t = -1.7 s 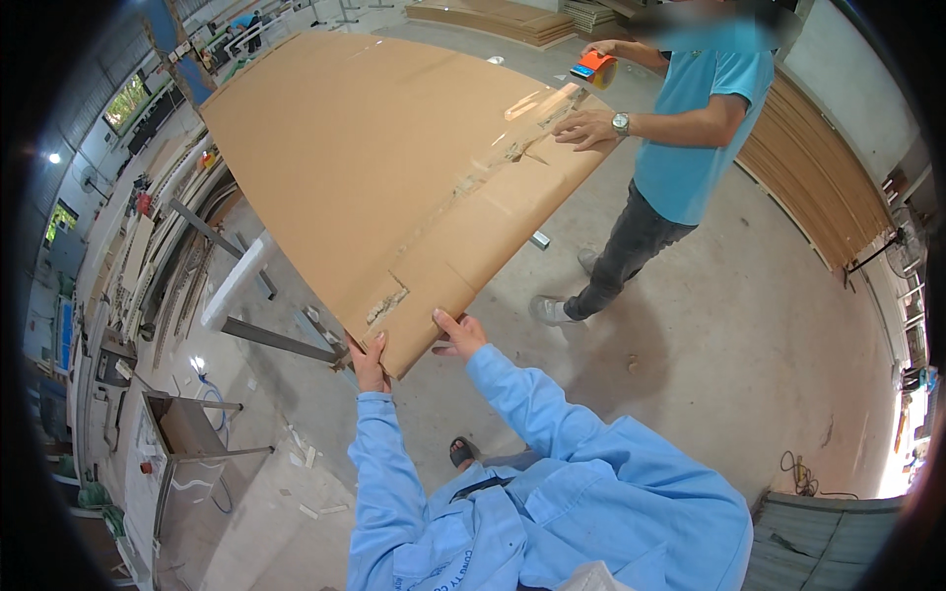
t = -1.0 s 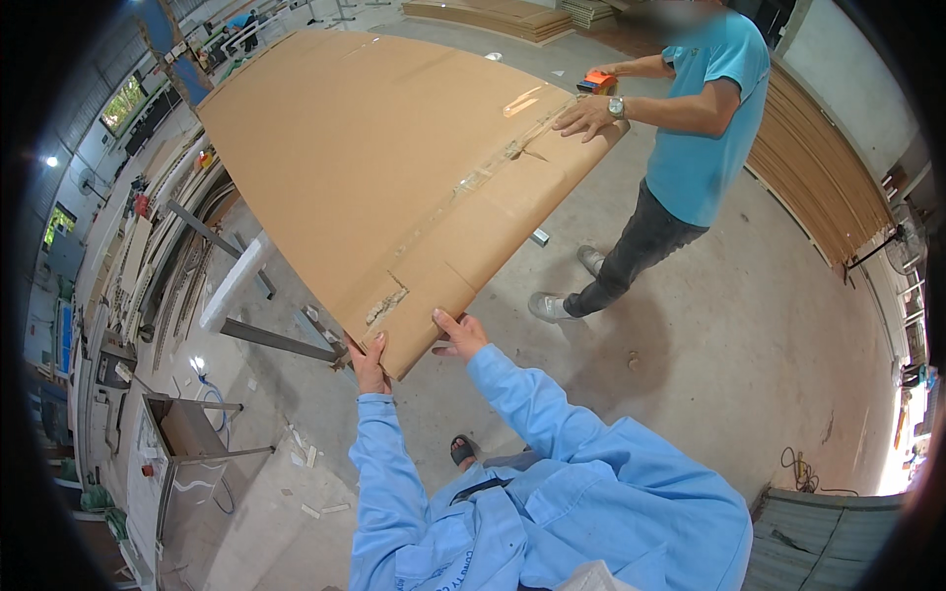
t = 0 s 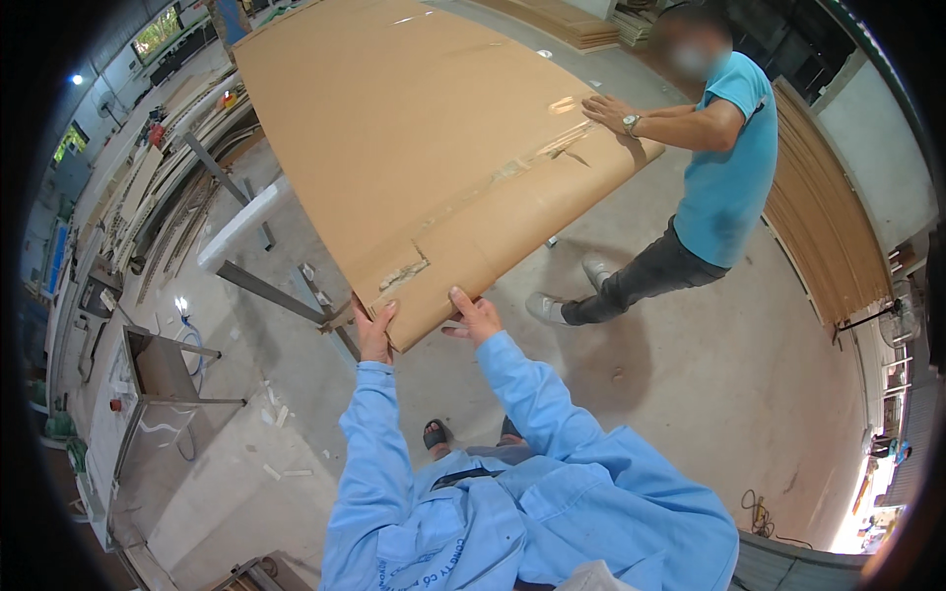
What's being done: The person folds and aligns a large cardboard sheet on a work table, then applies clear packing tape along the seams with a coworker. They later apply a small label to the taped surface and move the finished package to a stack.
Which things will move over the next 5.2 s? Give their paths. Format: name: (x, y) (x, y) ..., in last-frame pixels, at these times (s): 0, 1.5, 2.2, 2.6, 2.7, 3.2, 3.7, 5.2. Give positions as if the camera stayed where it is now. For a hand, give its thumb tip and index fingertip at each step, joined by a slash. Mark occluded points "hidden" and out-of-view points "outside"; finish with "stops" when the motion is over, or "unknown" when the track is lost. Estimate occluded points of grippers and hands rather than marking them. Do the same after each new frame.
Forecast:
left hand: (393, 306)/(362, 283) (400, 308)/(404, 315) (396, 309)/(408, 321) (369, 331)/(389, 336) (351, 349)/(369, 350) (290, 421)/(293, 419) (448, 372)/(453, 368) (395, 305)/(400, 311)
right hand: (455, 288)/(450, 293) (510, 439)/(515, 438) (539, 451)/(540, 452) (549, 450)/(551, 452) (549, 448)/(551, 450) (548, 439)/(550, 441) (550, 434)/(551, 434) (536, 424)/(536, 427)

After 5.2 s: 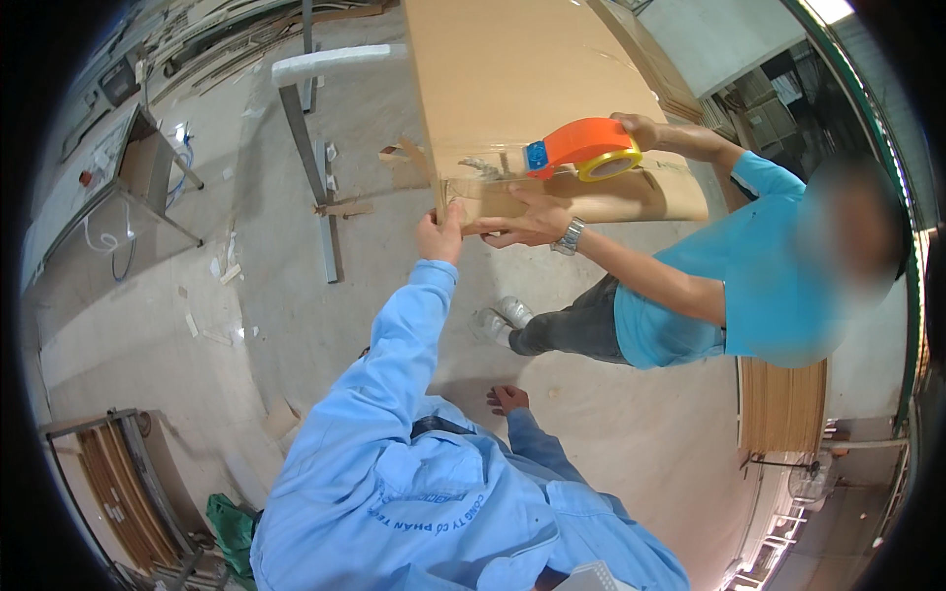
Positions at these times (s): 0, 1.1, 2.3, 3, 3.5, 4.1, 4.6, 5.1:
left hand: (455, 201)/(447, 212) (457, 177)/(447, 179) (449, 174)/(441, 177) (449, 174)/(440, 179) (446, 173)/(440, 177) (492, 224)/(480, 173) (509, 246)/(536, 194) (540, 227)/(554, 179)
right hand: (495, 385)/(491, 389) (489, 403)/(485, 406) (480, 408)/(475, 410) (483, 410)/(479, 411) (483, 414)/(477, 414) (490, 419)/(486, 419) (492, 407)/(487, 408) (544, 341)/(531, 336)

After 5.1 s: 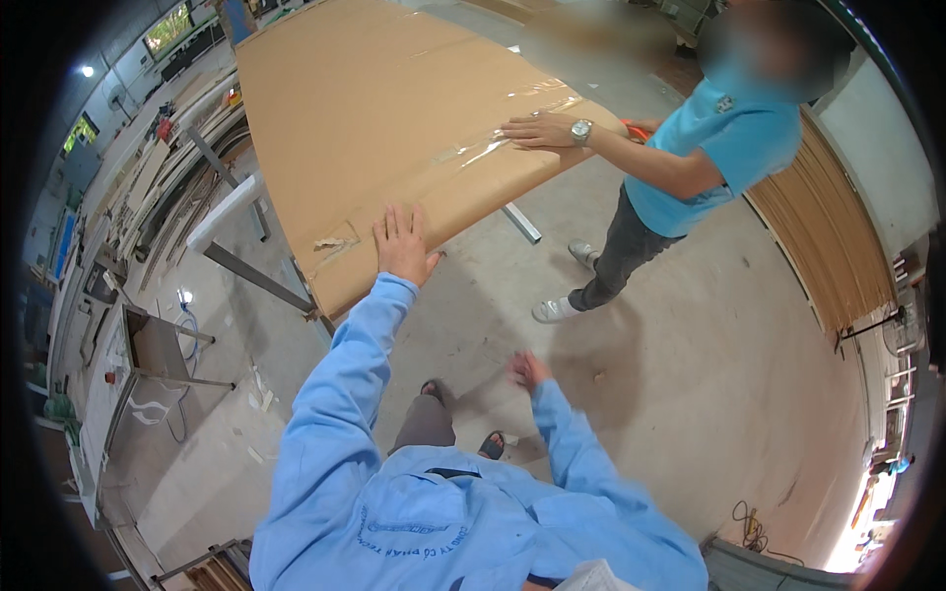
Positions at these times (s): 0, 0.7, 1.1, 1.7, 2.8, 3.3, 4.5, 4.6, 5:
right hand: (526, 349)/(514, 350) (425, 168)/(430, 154) (387, 140)/(388, 125) (578, 366)/(579, 370) (528, 452)/(528, 454) (528, 468)/(526, 468) (531, 496)/(529, 495) (532, 497)/(530, 495) (539, 496)/(538, 494)

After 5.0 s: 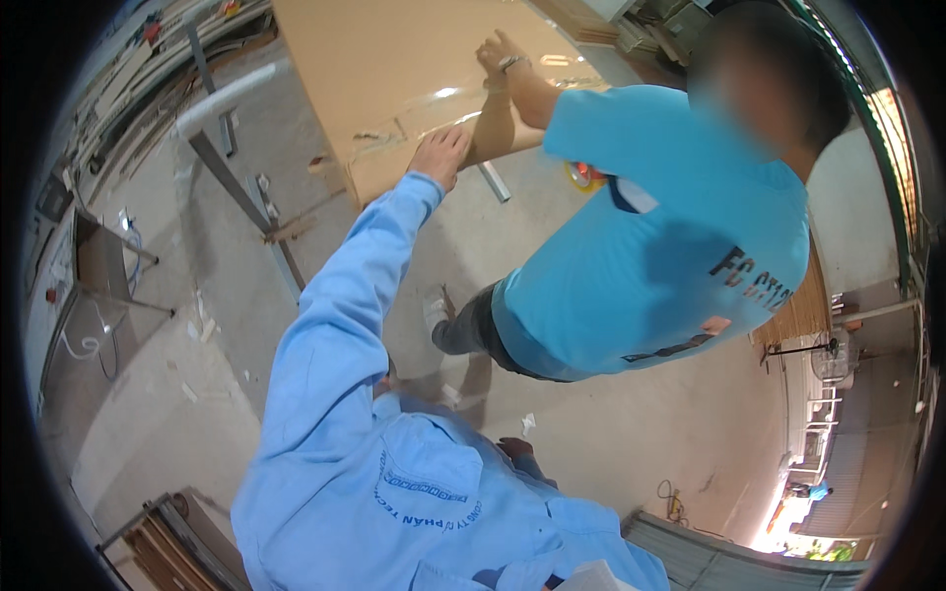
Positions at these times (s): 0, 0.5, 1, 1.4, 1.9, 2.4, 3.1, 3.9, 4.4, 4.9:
left hand: (451, 170)/(465, 134) (451, 172)/(466, 133) (451, 174)/(465, 133) (427, 190)/(443, 146) (417, 196)/(426, 154) (400, 215)/(408, 168) (310, 261)/(295, 233) (437, 397)/(434, 395) (753, 347)/(767, 311) (808, 251)/(829, 230)
right hand: (502, 440)/(498, 439) (503, 430)/(497, 431) (498, 440)/(492, 437) (499, 430)/(493, 429) (502, 429)/(497, 431) (500, 430)/(495, 430) (490, 424)/(484, 425) (520, 447)/(515, 448) (577, 459)/(573, 461) (631, 387)/(625, 391)

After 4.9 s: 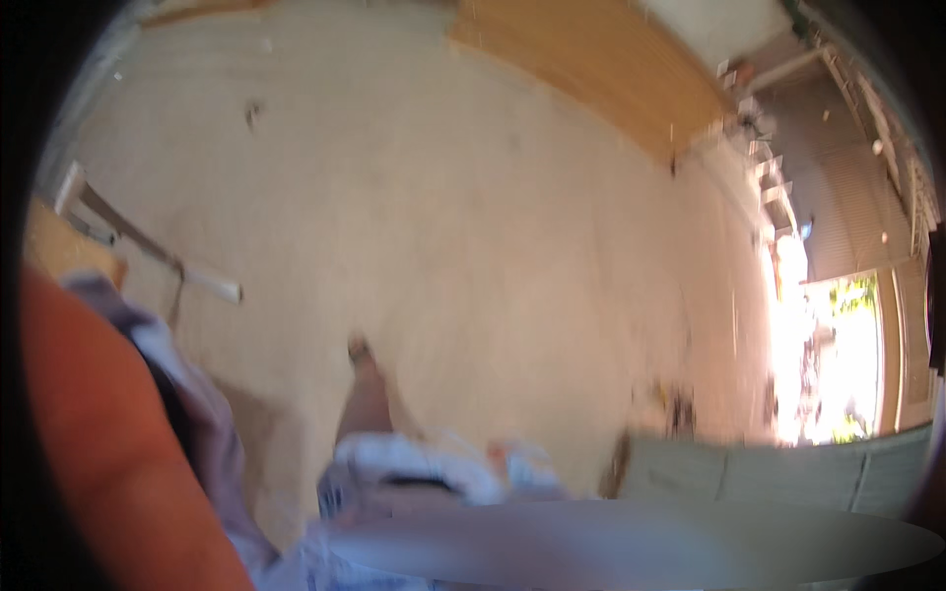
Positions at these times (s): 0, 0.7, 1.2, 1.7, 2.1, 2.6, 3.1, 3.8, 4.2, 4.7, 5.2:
right hand: (482, 437)/(480, 440) (442, 199)/(441, 205) (384, 55)/(384, 60) (282, 60)/(285, 65) (225, 45)/(227, 49) (154, 50)/(156, 53) (121, 70)/(122, 73) unknown

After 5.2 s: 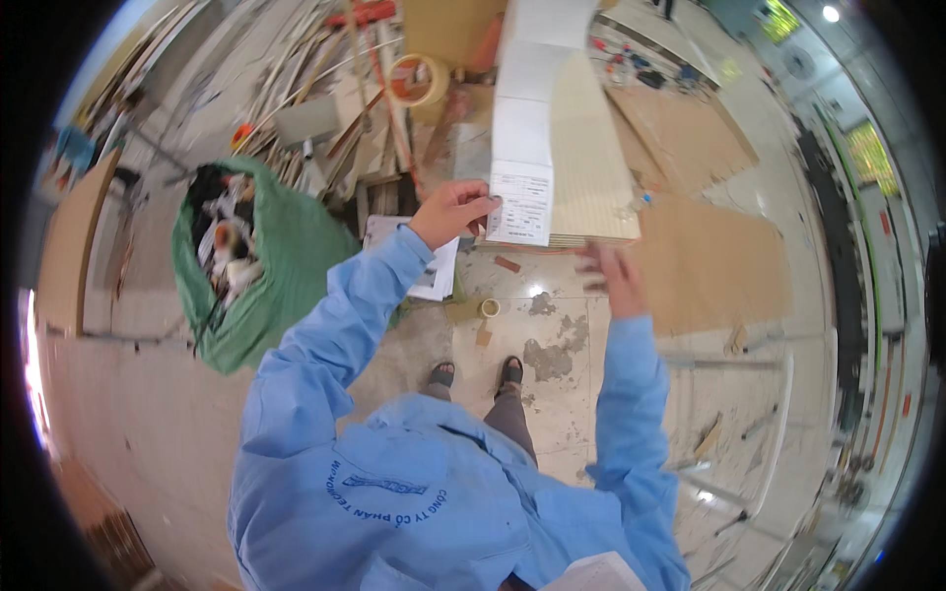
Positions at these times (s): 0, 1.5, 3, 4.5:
long white paper label strip: (525, 126) (499, 105) (505, 115) (527, 137)
left hand: (495, 203)/(493, 213) (457, 181)/(450, 172) (516, 210)/(511, 206) (414, 249)/(409, 242)
right hand: (603, 257)/(587, 248) (531, 207)/(518, 191) (577, 160)/(567, 164) (576, 166)/(572, 147)

